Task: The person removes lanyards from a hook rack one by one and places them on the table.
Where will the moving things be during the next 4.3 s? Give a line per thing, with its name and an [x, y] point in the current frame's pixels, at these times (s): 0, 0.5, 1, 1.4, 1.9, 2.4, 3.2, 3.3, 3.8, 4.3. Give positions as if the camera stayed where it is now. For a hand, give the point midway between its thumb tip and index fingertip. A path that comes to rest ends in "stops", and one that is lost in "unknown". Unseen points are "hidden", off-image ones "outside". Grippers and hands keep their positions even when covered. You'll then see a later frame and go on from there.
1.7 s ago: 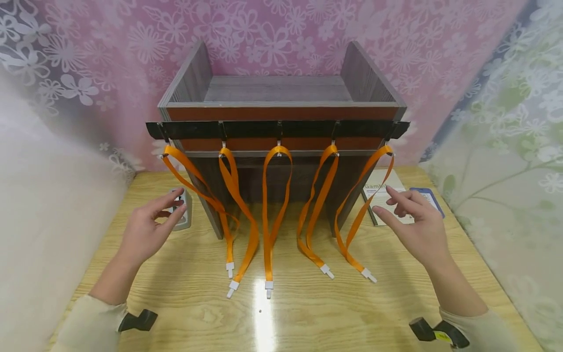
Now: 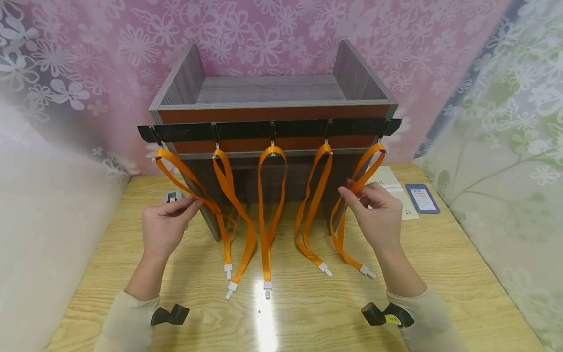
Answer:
orange lanyard with white clip: [345, 207] [344, 205] [360, 201] [382, 201] [411, 207] [442, 213] [434, 221] [432, 223] [415, 237] [407, 253]
right hand: [350, 196] [352, 189] [369, 186] [397, 179] [437, 181] [474, 182] [466, 194] [462, 197] [447, 212] [437, 224]

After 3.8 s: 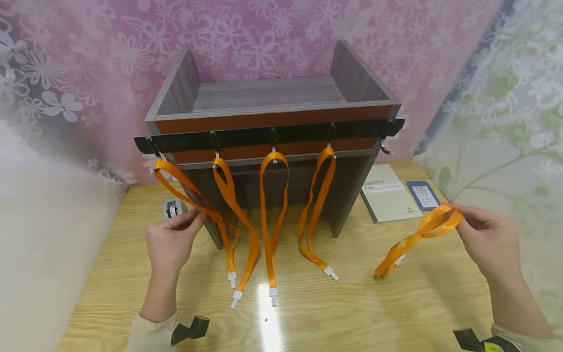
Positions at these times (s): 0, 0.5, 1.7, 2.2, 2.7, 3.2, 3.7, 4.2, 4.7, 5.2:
orange lanyard with white clip: [420, 236] [424, 254] [406, 266] [405, 269] stops
right hand: [451, 210] [441, 222] [423, 240] [420, 246] [415, 257] [418, 252] [420, 242] [422, 231] [408, 225] [394, 218]

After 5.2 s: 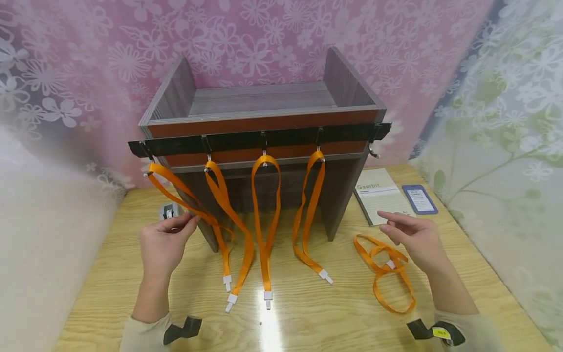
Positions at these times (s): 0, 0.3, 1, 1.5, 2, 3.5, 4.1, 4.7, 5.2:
orange lanyard with white clip: [304, 216] [304, 216] [304, 216] [304, 216] [304, 216] [298, 216] [299, 215] [310, 201] [319, 199]
right hand: [387, 221] [381, 220] [357, 220] [343, 217] [333, 214] [306, 210] [308, 206] [315, 202] [322, 206]

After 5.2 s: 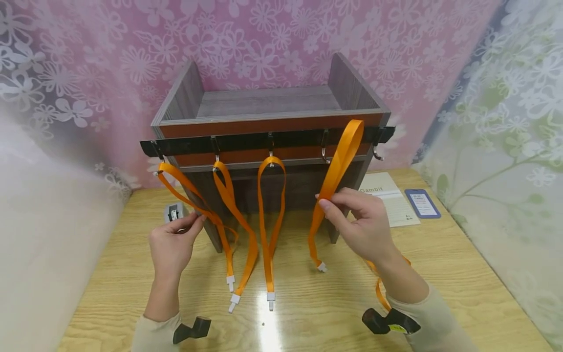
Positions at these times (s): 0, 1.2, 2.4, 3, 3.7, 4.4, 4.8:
orange lanyard with white clip: [324, 199] [353, 221] [369, 237] [360, 258] [350, 269] [341, 275] [338, 277]
right hand: [327, 206] [362, 215] [388, 221] [376, 243] [363, 253] [354, 269] [349, 274]

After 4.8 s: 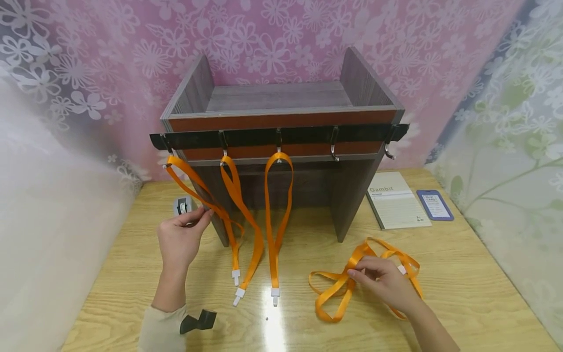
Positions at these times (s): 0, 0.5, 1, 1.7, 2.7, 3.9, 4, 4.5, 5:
orange lanyard with white clip: [344, 278] [346, 279] [346, 279] [332, 283] stops
right hand: [356, 274] [354, 280] [356, 281] [356, 277] [354, 264] [336, 246] [334, 245] [321, 235] [308, 229]

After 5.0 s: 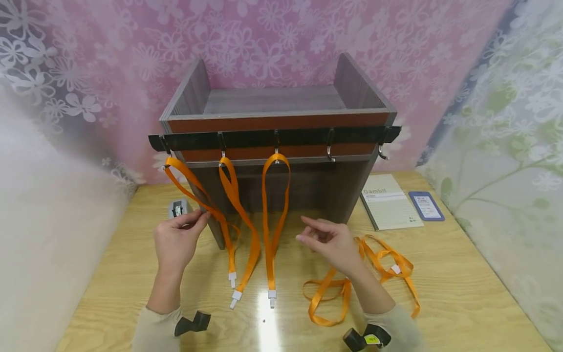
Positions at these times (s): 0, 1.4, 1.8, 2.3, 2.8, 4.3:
orange lanyard with white clip: [274, 227] [269, 224] [269, 222] [269, 219] [274, 214] [284, 244]
right hand: [305, 230] [274, 224] [271, 223] [272, 221] [278, 224] [291, 251]

